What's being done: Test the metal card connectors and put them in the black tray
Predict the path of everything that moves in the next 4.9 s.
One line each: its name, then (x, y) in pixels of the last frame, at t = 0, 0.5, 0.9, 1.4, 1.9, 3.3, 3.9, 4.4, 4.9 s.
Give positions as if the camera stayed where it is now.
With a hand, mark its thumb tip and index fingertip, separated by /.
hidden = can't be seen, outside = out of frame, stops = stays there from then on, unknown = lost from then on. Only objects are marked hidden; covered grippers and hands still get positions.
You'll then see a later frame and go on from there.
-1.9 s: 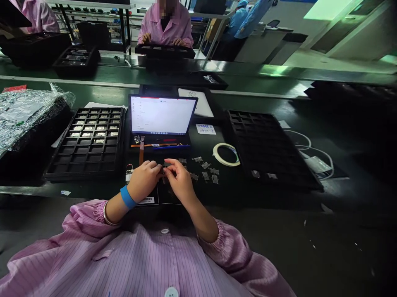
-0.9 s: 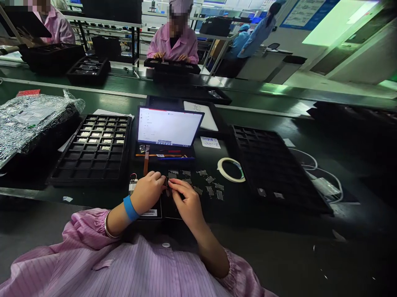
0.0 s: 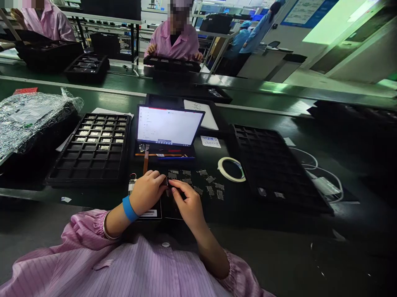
metal card connector: (167, 182) (167, 182) (168, 183) (168, 181) hidden (152, 189) (158, 214) (145, 194) (159, 188)
small black memory card: hidden hidden hidden hidden hidden hidden hidden (189, 195) (194, 187)
left hand: (164, 185)/(164, 181) (165, 185)/(165, 181) (165, 185)/(165, 182) (164, 184)/(167, 174) (154, 193)/(156, 180) (154, 198)/(155, 188) (159, 215)/(159, 215) (148, 195)/(147, 194) (170, 180)/(170, 185)
right hand: (174, 188)/(167, 182) (174, 187)/(167, 182) (174, 187)/(168, 181) (175, 186)/(168, 182) (179, 186)/(175, 181) (161, 195)/(154, 187) (159, 215)/(168, 229) (192, 192)/(190, 203) (198, 184)/(194, 191)

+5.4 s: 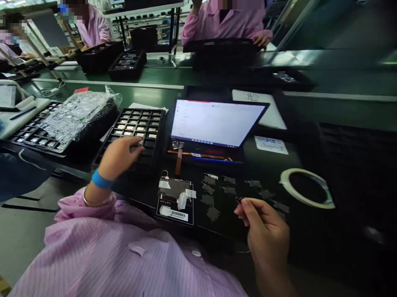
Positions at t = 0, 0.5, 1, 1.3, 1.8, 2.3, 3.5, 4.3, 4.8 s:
metal card connector: (139, 140) (139, 139) (135, 139) (176, 190) (194, 203) (193, 208) (191, 215) (190, 221) (190, 222)
small black memory card: (239, 200) (237, 199) (238, 200) (232, 202) (214, 212) (207, 212) (202, 219) (197, 224) (194, 224)
left hand: (143, 147)/(143, 142) (139, 147)/(141, 142) (141, 143)/(142, 142) (181, 186)/(172, 182) (195, 205)/(201, 199) (194, 212)/(198, 194) (194, 216)/(193, 219) (193, 223)/(191, 225) (192, 222)/(188, 222)
right hand: (243, 199)/(240, 204) (240, 199)/(236, 203) (241, 199)/(236, 203) (237, 199)/(230, 205) (218, 211)/(215, 223) (210, 210)/(209, 223) (206, 216)/(205, 229) (200, 222)/(200, 235) (196, 220)/(195, 232)

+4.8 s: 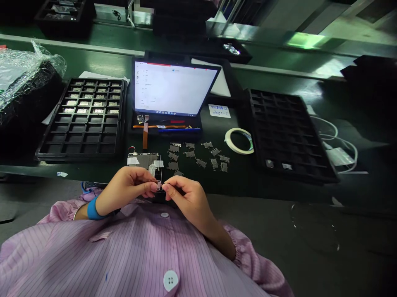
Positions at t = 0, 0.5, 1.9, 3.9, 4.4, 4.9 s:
metal card connector: (159, 186) (160, 186) (163, 203) hidden hidden (163, 196)
small black memory card: (163, 187) hidden (170, 203) (174, 205) (172, 209) (172, 196)
left hand: (161, 186)/(157, 187) (160, 186)/(159, 186) (157, 201)/(150, 214) unknown
right hand: (164, 183)/(163, 194) (164, 184)/(166, 197) (167, 200)/(175, 211) (173, 199)/(179, 213) (169, 203)/(178, 215) (176, 192)/(171, 190)

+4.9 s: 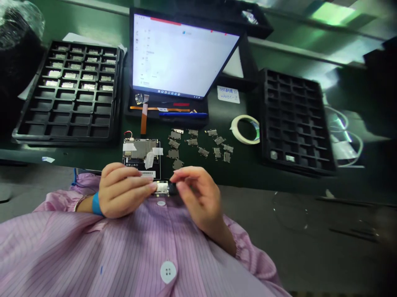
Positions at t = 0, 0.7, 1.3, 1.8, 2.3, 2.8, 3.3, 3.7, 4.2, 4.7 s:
metal card connector: (162, 188) (164, 142) (164, 142) (165, 142) (171, 138) (171, 142) stops
left hand: (151, 183)/(154, 184) (154, 157)/(156, 145) (154, 157)/(156, 145) (153, 157)/(160, 146) (168, 147)/(171, 135) (166, 145)/(169, 141) (164, 145)/(168, 140) (166, 146)/(168, 140) stops
right hand: (176, 184)/(172, 181) (169, 140)/(169, 138) (169, 140)/(169, 138) (169, 141)/(169, 138) (170, 140)/(169, 137) (182, 145)/(171, 141) (180, 147)/(168, 139) (179, 145)/(171, 139) stops

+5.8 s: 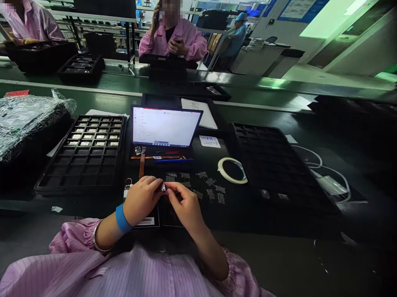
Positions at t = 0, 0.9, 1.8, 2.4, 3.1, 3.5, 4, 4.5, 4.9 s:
metal card connector: (163, 187) (149, 189) (154, 206) (158, 221) (160, 235) (151, 197) (160, 176) stops
small black memory card: hidden hidden hidden hidden hidden (190, 203) (188, 201) (180, 192) (183, 195)
left hand: (163, 190)/(163, 183) (143, 201)/(146, 192) (170, 243)/(174, 225) (160, 222)/(161, 223) (159, 234)/(157, 233) (153, 197)/(151, 198) (146, 175)/(147, 170) (83, 146)/(84, 141) (86, 147)/(86, 143)
right hand: (170, 189)/(163, 185) (163, 196)/(153, 189) (167, 188)/(162, 183) (159, 223)/(161, 224) (165, 234)/(167, 246) (194, 204)/(194, 216) (192, 203)/(191, 211) (183, 192)/(183, 193) (184, 195)/(183, 194)

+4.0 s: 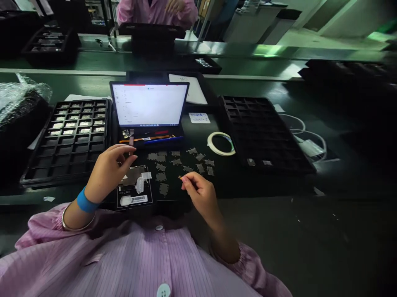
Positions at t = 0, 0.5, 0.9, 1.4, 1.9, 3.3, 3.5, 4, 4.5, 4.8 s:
metal card connector: (55, 133) (61, 131) (64, 130) (64, 130) (58, 128) (141, 200) (141, 201) (145, 202) (144, 206) (143, 205)
small black memory card: (181, 177) (173, 170) (176, 172) (174, 173) (175, 172) (156, 206) (155, 206) (158, 204) (156, 210) (156, 210)
left hand: (137, 157)/(138, 152) (69, 136)/(70, 131) (74, 137)/(73, 133) (73, 137)/(72, 131) (70, 130)/(72, 128) (144, 200)/(148, 194) (144, 200)/(148, 194) (146, 201)/(149, 187) (148, 202)/(150, 198) (148, 203)/(150, 199)
right hand: (185, 178)/(184, 186) (175, 169)/(176, 170) (177, 172)/(176, 172) (176, 172)/(176, 172) (176, 171)/(175, 171) (158, 202)/(156, 188) (159, 202)/(156, 188) (161, 201)/(159, 187) (159, 207)/(155, 188) (159, 207)/(156, 186)

